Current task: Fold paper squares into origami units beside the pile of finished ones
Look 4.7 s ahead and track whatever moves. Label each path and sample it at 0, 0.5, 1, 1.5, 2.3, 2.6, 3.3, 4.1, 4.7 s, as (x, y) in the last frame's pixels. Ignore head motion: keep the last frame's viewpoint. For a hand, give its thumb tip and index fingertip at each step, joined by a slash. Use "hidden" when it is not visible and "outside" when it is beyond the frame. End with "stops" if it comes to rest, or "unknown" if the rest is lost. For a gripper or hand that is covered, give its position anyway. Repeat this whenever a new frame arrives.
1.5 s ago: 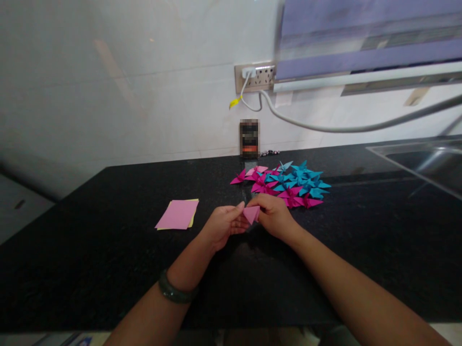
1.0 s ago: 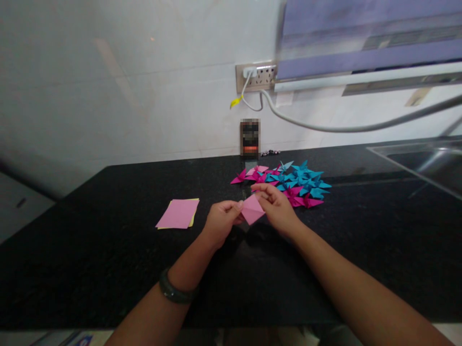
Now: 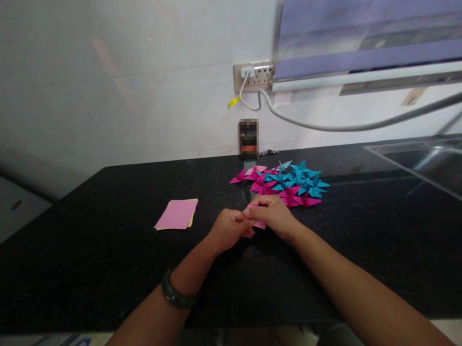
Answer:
folded light pink paper: (256, 216) (243, 200) (247, 207) (241, 199) (242, 201) (243, 208) (241, 207) (243, 213) (242, 212)
left hand: (258, 222)/(255, 232) (248, 206)/(248, 217) (249, 208)/(249, 211) (245, 204)/(245, 204) (248, 209)/(248, 207) (242, 204)/(242, 203) (237, 200)/(241, 200) (238, 202)/(240, 209) (239, 204)/(240, 208)
right hand: (244, 209)/(251, 214) (245, 202)/(252, 213) (256, 191)/(255, 201) (249, 202)/(252, 194) (252, 200)/(250, 198) (249, 205)/(246, 202) (250, 204)/(238, 200) (250, 214)/(238, 212) (240, 211)/(252, 215)

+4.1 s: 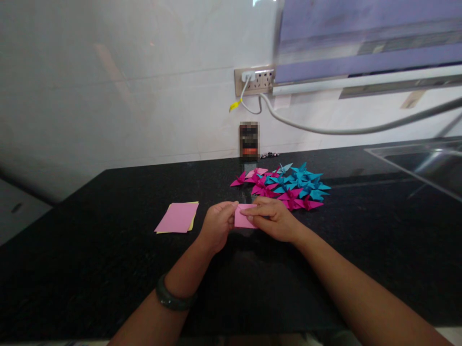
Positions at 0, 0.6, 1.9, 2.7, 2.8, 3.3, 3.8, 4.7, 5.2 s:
folded light pink paper: (245, 216) (244, 214) (241, 207) (244, 206) (244, 206) (247, 212) (247, 208) (245, 201) (244, 203)
left hand: (240, 205)/(242, 211) (241, 207)/(242, 211) (243, 206)/(244, 209) (250, 208)/(249, 215) (251, 210)/(250, 215) (248, 213)/(249, 218) (244, 209)/(240, 207) (242, 208)/(239, 204) (246, 208)/(242, 204)
right hand: (252, 217)/(240, 215) (242, 214)/(254, 218) (252, 219)/(245, 212) (251, 206)/(252, 212) (251, 206)/(253, 212) (246, 212)/(253, 212) (251, 209)/(249, 212) (250, 208)/(248, 211) (249, 208)/(249, 206)

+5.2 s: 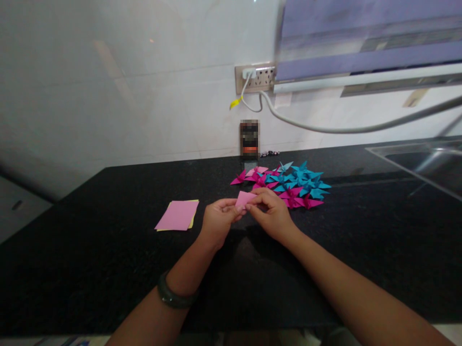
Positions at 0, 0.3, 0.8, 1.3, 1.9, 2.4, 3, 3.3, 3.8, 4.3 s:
folded light pink paper: (244, 201) (247, 205) (244, 204) (241, 211) (242, 212) (242, 211) (241, 214) (242, 217) (235, 206) (243, 205)
left hand: (246, 206)/(242, 202) (245, 210)/(242, 205) (240, 200)/(243, 202) (237, 198)/(241, 206) (239, 201)/(240, 203) (239, 203)/(242, 209) (236, 196)/(240, 207) (242, 203)/(239, 212) (236, 200)/(231, 210) (249, 210)/(242, 213)
right hand: (249, 206)/(249, 204) (247, 213)/(246, 196) (242, 210)/(241, 199) (248, 212)/(235, 209) (249, 213)/(237, 214) (239, 214)/(246, 220) (240, 215)/(246, 225) (239, 217)/(247, 225) (239, 215)/(245, 220) (247, 205)/(249, 206)

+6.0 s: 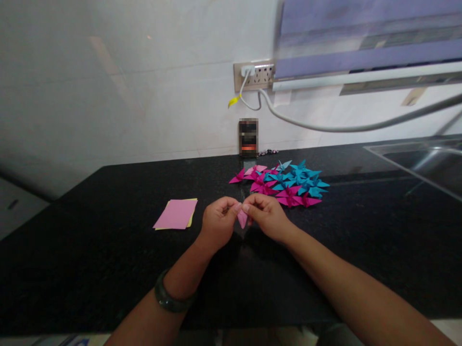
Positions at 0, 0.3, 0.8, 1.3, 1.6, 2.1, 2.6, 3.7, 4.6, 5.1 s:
folded light pink paper: (243, 215) (243, 203) (240, 206) (243, 209) (245, 207) (244, 210) (244, 212) (241, 214) (237, 206) (239, 201)
left hand: (240, 205)/(241, 211) (247, 208)/(240, 196) (242, 202)/(237, 199) (243, 205)/(240, 205) (244, 204)/(239, 204) (243, 207)/(239, 203) (243, 204)/(242, 210) (241, 205)/(240, 212) (236, 198)/(235, 199) (247, 207)/(243, 195)
right hand: (243, 207)/(245, 211) (246, 201)/(248, 205) (244, 201)/(246, 198) (243, 204)/(247, 205) (244, 203)/(247, 206) (246, 206)/(245, 203) (250, 207)/(244, 208) (242, 209)/(246, 214) (242, 211)/(239, 202) (245, 204)/(246, 206)

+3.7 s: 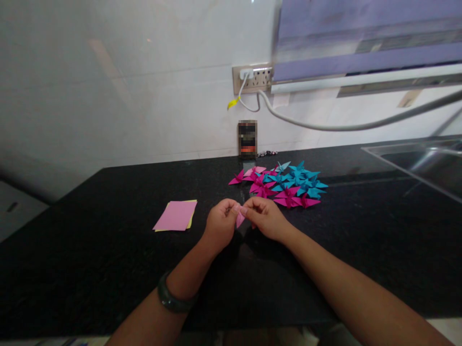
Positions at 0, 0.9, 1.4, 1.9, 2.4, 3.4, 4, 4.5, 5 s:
folded light pink paper: (240, 215) (237, 207) (239, 202) (239, 201) (239, 202) (240, 203) (241, 204) stops
left hand: (241, 206)/(239, 213) (236, 199)/(234, 200) (246, 208)/(242, 196) (242, 207)/(244, 200) (239, 208)/(243, 200) (238, 209)/(242, 201) (237, 209)/(243, 201) (241, 210)/(245, 203) (241, 204)/(240, 216)
right hand: (242, 210)/(245, 215) (242, 212)/(239, 203) (244, 205)/(246, 207) (246, 202)/(245, 201) (247, 203)/(244, 202) (249, 202)/(244, 203) (248, 200)/(245, 204) (250, 199)/(245, 204) (252, 199)/(249, 204)

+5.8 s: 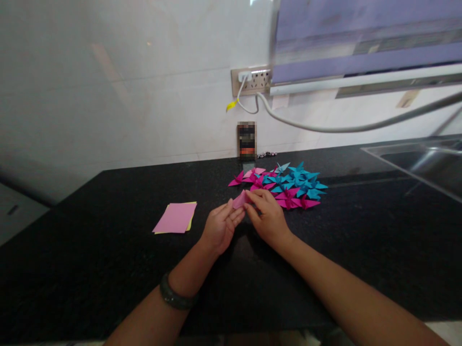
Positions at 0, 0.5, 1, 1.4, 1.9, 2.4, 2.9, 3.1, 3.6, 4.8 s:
folded light pink paper: (240, 200) (240, 200) (241, 200) (240, 200) (238, 200) (238, 199) (240, 200) (239, 199) (244, 203) (236, 210)
right hand: (249, 204)/(242, 192) (249, 204)/(242, 194) (250, 203)/(246, 199) (250, 203)/(245, 197) (248, 205)/(241, 197) (247, 206)/(240, 196) (251, 202)/(244, 195) (248, 204)/(241, 196) (252, 200)/(250, 201) (242, 218)/(240, 218)

